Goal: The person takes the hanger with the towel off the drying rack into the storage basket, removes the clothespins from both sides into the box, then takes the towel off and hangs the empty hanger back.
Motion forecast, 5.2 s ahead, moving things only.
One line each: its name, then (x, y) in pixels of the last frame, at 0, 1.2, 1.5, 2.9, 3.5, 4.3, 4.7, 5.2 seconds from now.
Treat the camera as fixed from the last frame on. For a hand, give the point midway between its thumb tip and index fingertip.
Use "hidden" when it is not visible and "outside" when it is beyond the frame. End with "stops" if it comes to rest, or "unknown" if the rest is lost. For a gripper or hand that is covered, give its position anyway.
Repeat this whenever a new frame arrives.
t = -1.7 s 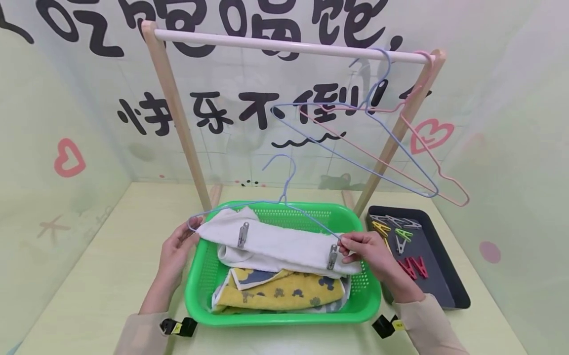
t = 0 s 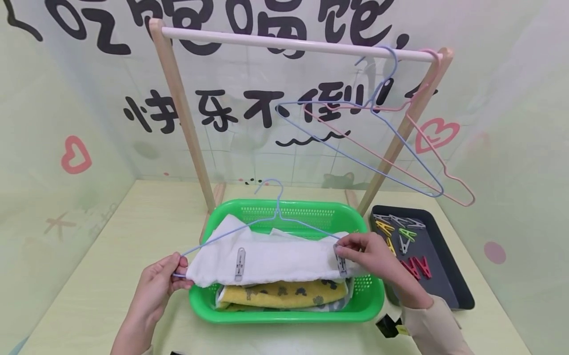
gray clothespin: (341, 261) (407, 266) (411, 289) hidden (417, 293) stops
gray clothespin: (240, 263) (238, 259) (238, 259) (240, 259) (240, 260) (242, 262) (270, 244) (352, 238)
right hand: (329, 249) (398, 270) (402, 288) (311, 237) (238, 247) (234, 248) (266, 230) (351, 226)

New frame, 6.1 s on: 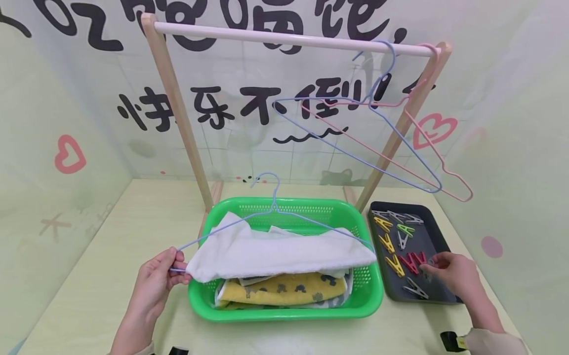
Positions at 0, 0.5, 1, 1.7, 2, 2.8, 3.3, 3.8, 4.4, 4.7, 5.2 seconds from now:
light blue wire hanger: (274, 211) (272, 210) (272, 210) (272, 209) (272, 206) (268, 198) (251, 189) (245, 187) (260, 188) (252, 186) (236, 170)
gray clothespin: (428, 268) (431, 286) stops
left hand: (174, 253) (173, 252) (172, 252) (172, 252) (174, 251) (171, 249) (155, 245) (149, 244) (161, 246) (156, 239) (151, 235)
right hand: (418, 267) (419, 278) (417, 281) (416, 277) (386, 254) (348, 255) (349, 279) (353, 295) (335, 239) (331, 265) (340, 283)

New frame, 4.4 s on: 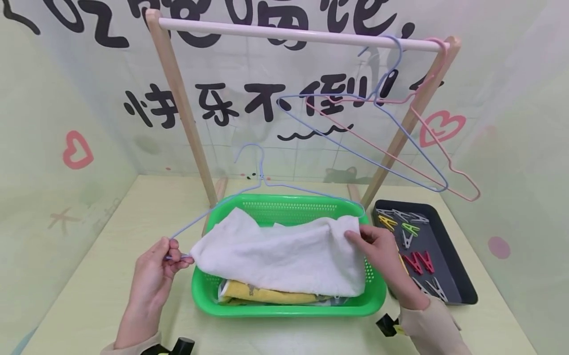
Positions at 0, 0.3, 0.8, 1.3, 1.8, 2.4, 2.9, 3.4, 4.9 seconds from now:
light blue wire hanger: (263, 185) (256, 183) (240, 167) (263, 179) (261, 178) (247, 172) (270, 181) (252, 172) (284, 196)
white towel: (283, 254) (278, 253) (286, 244) (283, 260) (282, 258) (281, 249) (285, 262) (284, 246) (282, 269)
left hand: (165, 241) (161, 235) (156, 230) (168, 234) (166, 232) (156, 232) (170, 234) (159, 232) (181, 238)
right hand: (338, 238) (334, 263) (343, 281) (336, 234) (328, 255) (342, 280) (327, 244) (337, 269) (357, 230)

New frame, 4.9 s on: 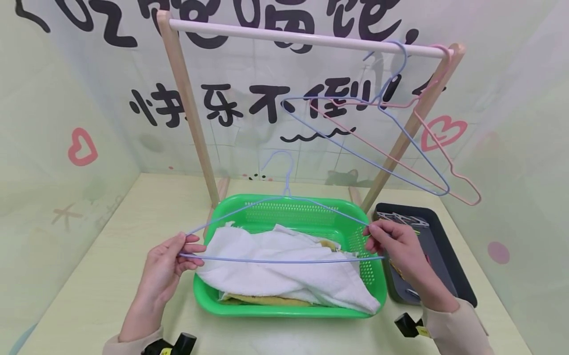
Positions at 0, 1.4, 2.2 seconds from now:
light blue wire hanger: (286, 197) (359, 101) (348, 100)
left hand: (185, 236) (207, 212) unknown
right hand: (359, 231) (413, 167) unknown

